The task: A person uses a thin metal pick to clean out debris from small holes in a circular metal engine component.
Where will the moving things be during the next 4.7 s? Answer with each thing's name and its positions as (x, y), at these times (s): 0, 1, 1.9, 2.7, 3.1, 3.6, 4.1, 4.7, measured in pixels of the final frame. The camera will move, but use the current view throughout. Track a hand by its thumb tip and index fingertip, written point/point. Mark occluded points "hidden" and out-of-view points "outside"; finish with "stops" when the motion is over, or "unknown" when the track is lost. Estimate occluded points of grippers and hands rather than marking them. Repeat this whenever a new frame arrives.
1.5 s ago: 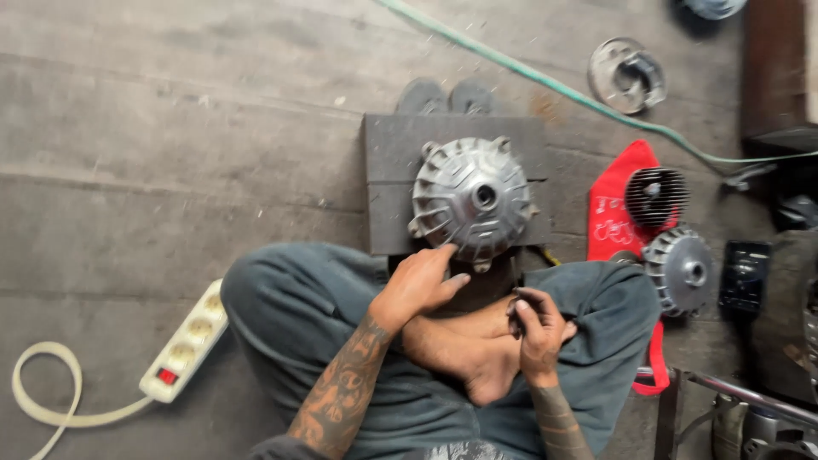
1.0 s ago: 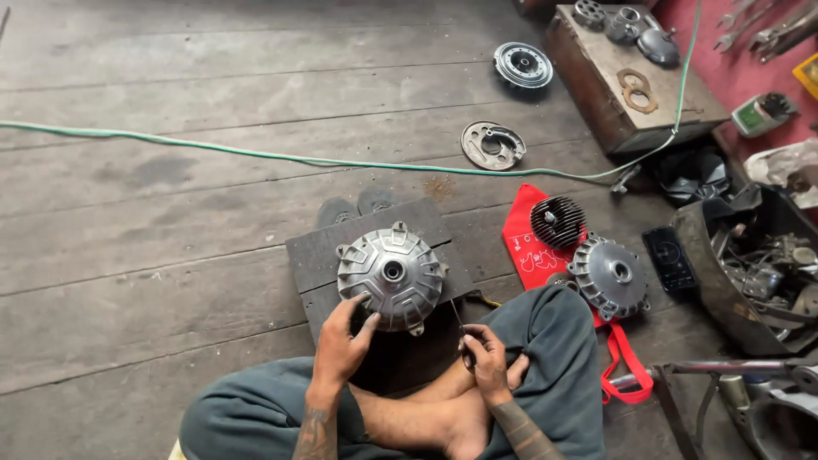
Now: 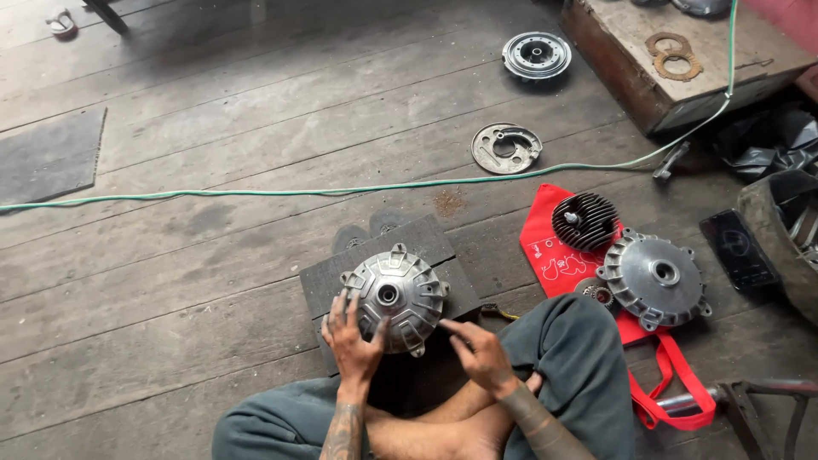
left hand: (388, 319)/(357, 291) (383, 321)/(353, 299) (382, 318)/(352, 297) (413, 326)/(381, 291) (429, 332)/(385, 290) (428, 328)/(389, 289) (426, 330)/(390, 289) (413, 317)/(379, 279)

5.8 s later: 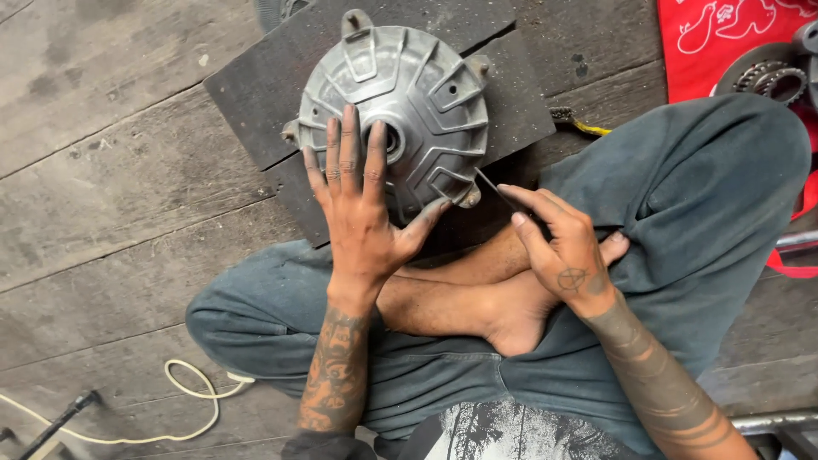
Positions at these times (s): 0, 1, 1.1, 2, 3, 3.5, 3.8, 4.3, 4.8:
thin metal pick: (496, 189) (501, 179) (500, 177) (485, 169) (479, 171) (492, 184) (487, 183) (486, 173) (474, 179)
ribbed round metal hub: (391, 125) (404, 109) (404, 109) (396, 105) (403, 99) (400, 101) (398, 101) stops
left hand: (450, 201)/(380, 126) (478, 180)/(423, 93) (477, 179)/(422, 94) (477, 169)/(414, 99) (479, 164)/(411, 94) (471, 178)/(419, 104) (471, 180)/(420, 106) (473, 171)/(410, 99) (468, 167)/(407, 98)
right hand: (520, 215)/(503, 186) (531, 203)/(508, 178) (534, 197)/(507, 177) (529, 178)/(490, 167) (502, 199)/(490, 175) (521, 191)/(497, 183) (518, 197)/(500, 181) (521, 175)/(498, 165) (500, 181)/(482, 175)

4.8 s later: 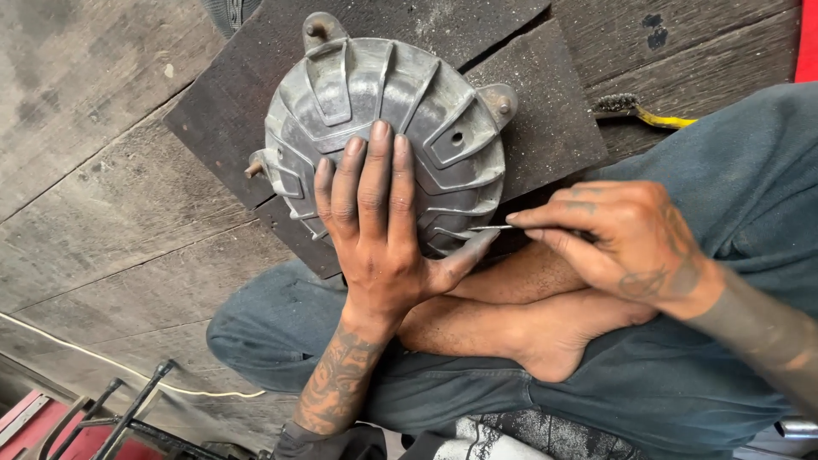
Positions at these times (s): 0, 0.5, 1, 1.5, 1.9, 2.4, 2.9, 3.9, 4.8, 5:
thin metal pick: (501, 227) (500, 219) (495, 225) (500, 198) (504, 199) (498, 207) stops
ribbed round metal hub: (383, 148) (381, 145) (382, 140) (382, 137) (384, 137) (380, 133) (377, 131) (371, 136) stops
left hand: (489, 232)/(403, 146) (498, 223)/(391, 138) (492, 230)/(401, 136) (498, 208)/(385, 126) (494, 215)/(385, 125) (496, 219)/(390, 124) (498, 210)/(388, 123) (498, 212)/(394, 120) (491, 212)/(395, 122) (489, 212)/(396, 123)
right hand: (536, 232)/(511, 222) (525, 232)/(514, 217) (532, 234)/(507, 217) (526, 220)/(512, 198) (536, 213)/(515, 196) (548, 217)/(515, 202) (556, 222)/(511, 201) (550, 233)/(510, 201) (549, 226)/(505, 202) (539, 240)/(506, 204)

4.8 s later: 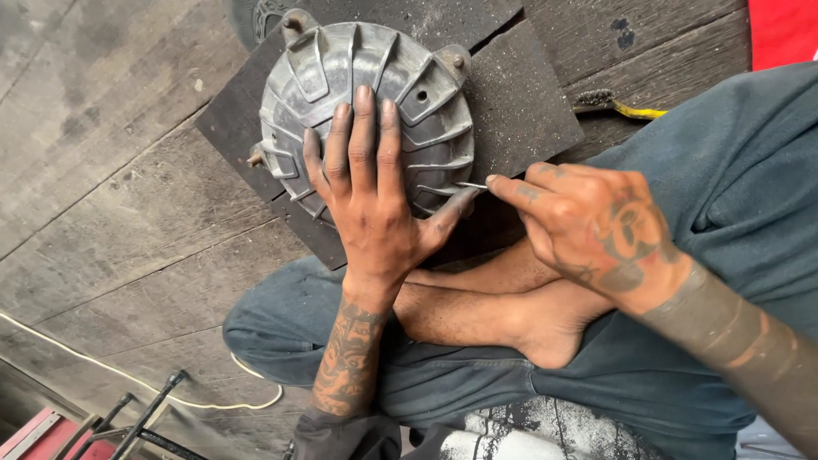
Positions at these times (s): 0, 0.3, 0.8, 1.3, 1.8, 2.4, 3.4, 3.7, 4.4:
thin metal pick: (481, 187) (480, 186) (478, 184) (481, 179) (475, 189) (476, 190) (474, 170) (481, 168) (479, 178)
left hand: (478, 188)/(391, 108) (476, 186)/(392, 108) (475, 187)/(389, 107) (475, 184)/(391, 107) (470, 193)/(390, 109) (473, 195)/(392, 111) (472, 178)/(373, 105) stops
right hand: (532, 203)/(491, 182) (524, 215)/(492, 183) (531, 217)/(495, 183) (528, 225)/(502, 185) (526, 215)/(493, 188) (528, 213)/(492, 187) (517, 216)/(488, 169) (522, 220)/(495, 167) (539, 199)/(493, 175)

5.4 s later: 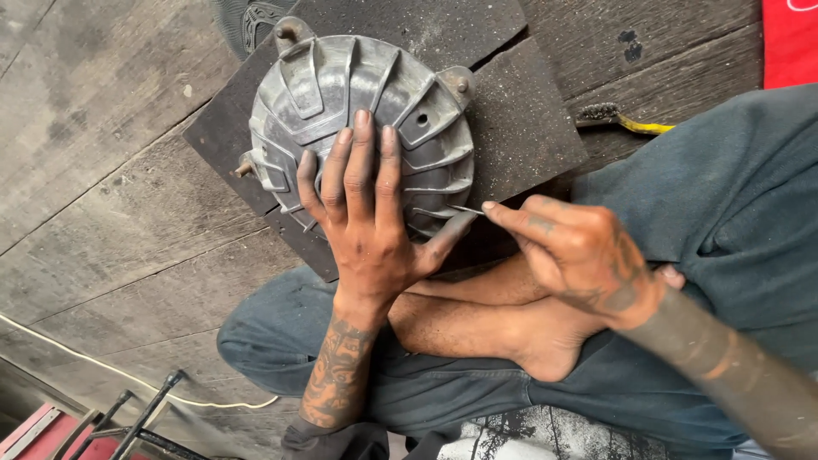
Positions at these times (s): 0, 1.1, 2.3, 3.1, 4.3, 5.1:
thin metal pick: (476, 211) (482, 202) (483, 200) (488, 178) (498, 184) (493, 176)
left hand: (472, 212)/(389, 133) (483, 207)/(382, 125) (482, 204)/(379, 122) stops
right hand: (526, 226)/(486, 207) (540, 230)/(493, 200) (545, 220)/(496, 191) (544, 216)/(502, 176) (561, 205)/(512, 182) (552, 205)/(504, 180)

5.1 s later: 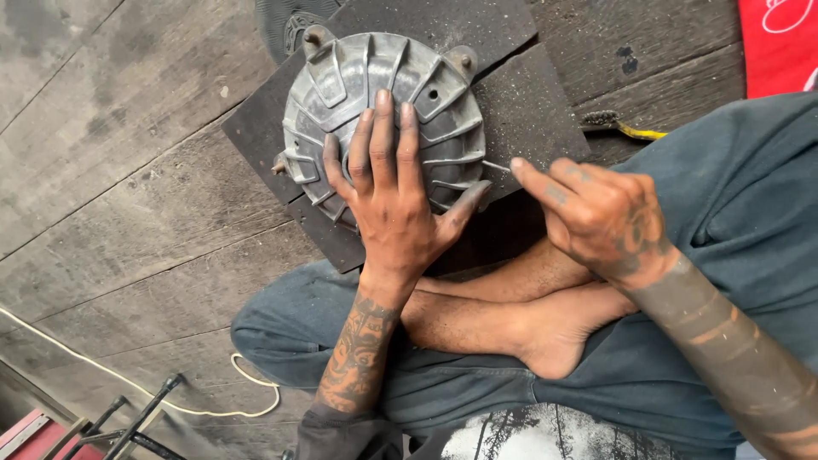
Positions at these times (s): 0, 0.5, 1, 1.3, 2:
thin metal pick: (502, 167) (506, 169) (508, 191) (504, 190) (500, 187)
right hand: (555, 195)/(513, 170) (560, 199)/(522, 165) (567, 209)/(523, 189) (563, 211)/(518, 188) (554, 211)/(510, 185)

